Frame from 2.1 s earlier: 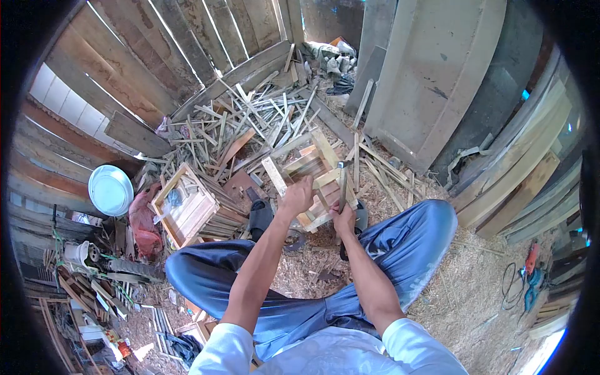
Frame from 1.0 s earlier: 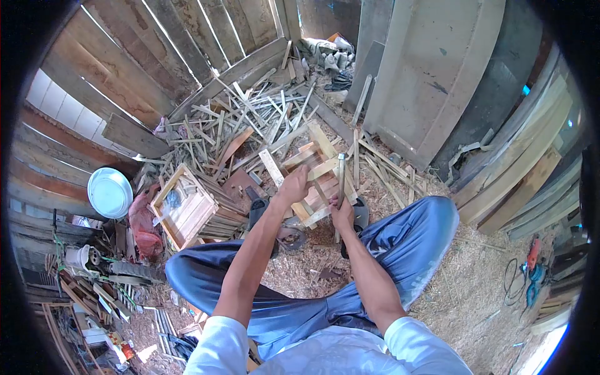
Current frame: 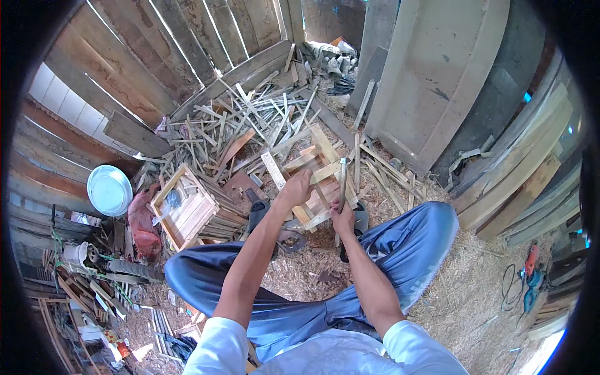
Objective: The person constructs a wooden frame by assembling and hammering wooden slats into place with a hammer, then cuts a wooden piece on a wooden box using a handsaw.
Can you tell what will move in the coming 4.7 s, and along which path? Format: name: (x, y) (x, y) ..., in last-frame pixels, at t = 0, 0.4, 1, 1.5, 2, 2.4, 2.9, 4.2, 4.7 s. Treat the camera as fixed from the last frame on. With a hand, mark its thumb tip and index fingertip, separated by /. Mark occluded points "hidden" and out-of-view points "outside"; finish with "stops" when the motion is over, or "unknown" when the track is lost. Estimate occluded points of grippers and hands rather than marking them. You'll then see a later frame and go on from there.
wooden-handled hammer: (342, 190) (342, 190) (342, 186) (340, 186) (339, 187) (340, 184) (341, 181) (328, 220) (333, 221)
open wooden box frame: (309, 175) (308, 175) (310, 171) (306, 166) (308, 167) (310, 165) (308, 161) (304, 168) (303, 169)
small rectangular slat frame: (321, 195) (320, 195) (318, 192) (309, 188) (308, 190) (309, 187) (307, 179) (308, 186) (309, 187)
left hand: (313, 186)/(311, 167) (313, 186)/(311, 169) (309, 185)/(309, 165) (312, 198)/(284, 189) (306, 201)/(280, 189) (305, 198)/(281, 183) (301, 191)/(296, 183) (305, 194)/(300, 188) (307, 199)/(302, 190)
right hand: (332, 208)/(336, 201) (331, 208)/(336, 200) (330, 205)/(335, 197) (329, 202)/(333, 193) (326, 203)/(331, 195) (327, 202)/(331, 194) (333, 199)/(337, 194) (327, 221)/(326, 228) (330, 220)/(328, 229)

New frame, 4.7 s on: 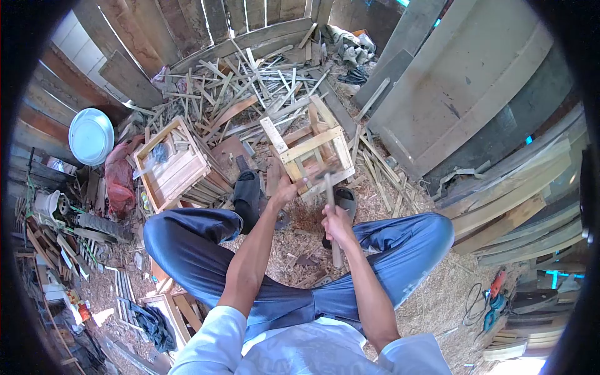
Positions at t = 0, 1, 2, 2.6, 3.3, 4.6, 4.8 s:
wooden-handled hammer: (331, 204) (328, 206) (334, 202) (331, 198) (326, 200) (333, 165) (334, 167)
left hand: (307, 178)/(302, 168) (307, 178)/(298, 163) (307, 174)/(300, 164) (304, 176)/(296, 165) (304, 174)/(293, 157) (306, 180)/(292, 157) (305, 177)/(296, 163)
right hand: (328, 203)/(324, 212) (324, 208)/(321, 217) (330, 201)/(327, 209) (325, 200)/(322, 209) (323, 202)/(320, 211) (321, 174)/(324, 167) (320, 174)/(322, 169)

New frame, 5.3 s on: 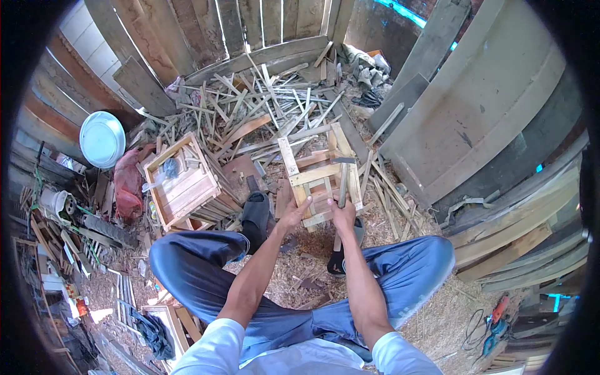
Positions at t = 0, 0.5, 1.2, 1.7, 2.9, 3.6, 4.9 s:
wooden-handled hammer: (342, 192) (342, 193) (343, 190) (330, 193) (351, 169) (303, 137) (312, 236)
small rectangular slat frame: (319, 195) (319, 195) (320, 208) (304, 208) (298, 206) (259, 163) (264, 242)
left hand: (310, 196)/(310, 193) (307, 188)/(303, 185) (292, 176)/(299, 177) (294, 173)/(295, 175) (292, 180)/(301, 182) (257, 178)/(260, 167) (256, 241)/(253, 240)
right hand: (330, 199)/(334, 195) (330, 200)/(332, 191) (331, 196)/(331, 194) (317, 199)/(319, 194) (329, 198)/(330, 178) (294, 153)/(296, 161) (307, 240)/(314, 235)

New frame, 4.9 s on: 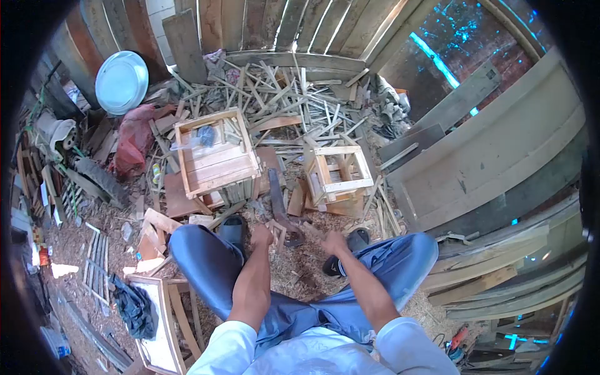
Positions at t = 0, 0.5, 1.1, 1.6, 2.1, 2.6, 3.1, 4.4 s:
wooden-handled hammer: (322, 237) (313, 242) (311, 254) stops
open wooden box frame: (337, 173) (337, 173) (339, 168) (331, 176) (348, 184) stops
long thin wooden slat: hidden hidden hidden hidden hidden (404, 250) (408, 267) (438, 176)
left hand: (268, 230)/(264, 230) (288, 217)/(284, 214) (312, 203)/(314, 194) (312, 191)/(312, 196) (324, 195)/(321, 186) (345, 188)/(342, 179) (387, 225)/(389, 219) (429, 181)/(422, 183)
right hand: (319, 239)/(325, 236) (315, 249)/(318, 246) (316, 183)/(335, 173) (337, 178)/(342, 175) (365, 190)/(360, 190) (399, 194)/(397, 196) (409, 242)/(409, 241) (433, 203)/(434, 196)

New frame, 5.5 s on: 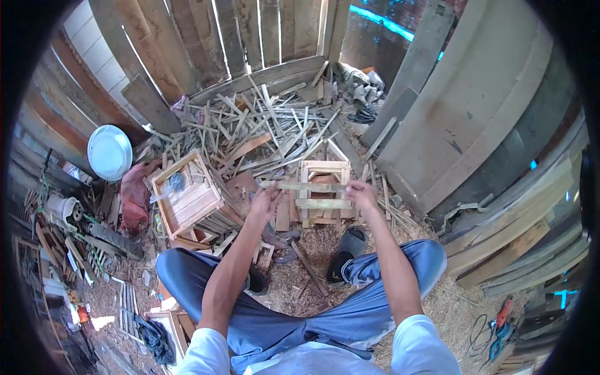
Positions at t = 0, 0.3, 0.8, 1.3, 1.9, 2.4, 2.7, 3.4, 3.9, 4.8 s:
wooden-handled hammer: (307, 266) (307, 266) (307, 266) (307, 266) (306, 263) (304, 256) (304, 255) (367, 193) (378, 196) (374, 206)
long thin wooden slat: (306, 187) (309, 191) (286, 184) (282, 185) (269, 254) (264, 236) (252, 227) (312, 198) (287, 193) (307, 195)
left hand: (274, 180)/(275, 179) (278, 188)/(278, 187) (256, 194)/(255, 193) (275, 199)/(274, 190) (264, 231)/(270, 235) (255, 220)/(265, 227) (240, 196)/(245, 199) (264, 154)/(256, 150) (327, 171)/(332, 163) (329, 197)/(332, 187)
right hand: (347, 186)/(347, 181) (348, 187)/(348, 185) (333, 168)/(331, 162) (313, 166)/(310, 157) (295, 255)/(296, 257) (303, 258)/(306, 251) (290, 247)/(295, 250) (357, 185)/(353, 187) (370, 189)/(367, 188) (369, 201)/(370, 200)

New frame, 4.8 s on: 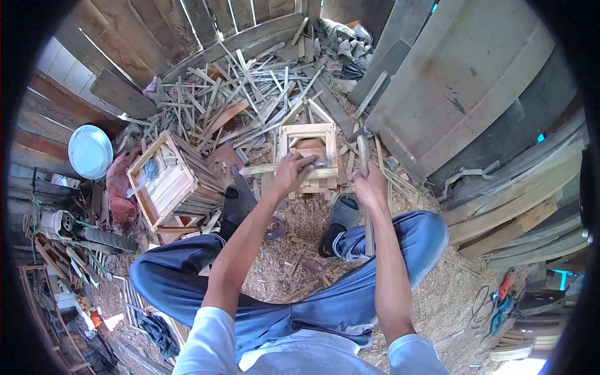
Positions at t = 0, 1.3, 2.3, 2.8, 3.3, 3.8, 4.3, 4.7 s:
wooden-handled hammer: (366, 173) (364, 179) (352, 182) (362, 179) (349, 189) (349, 187) (363, 183) (357, 185)
right hand: (358, 170)/(360, 167) (358, 180)/(357, 176) (352, 185)/(363, 170) (353, 195)/(361, 188) (348, 201)/(356, 199) (348, 199)/(354, 200) (355, 195)/(360, 197) (350, 196)/(357, 198)

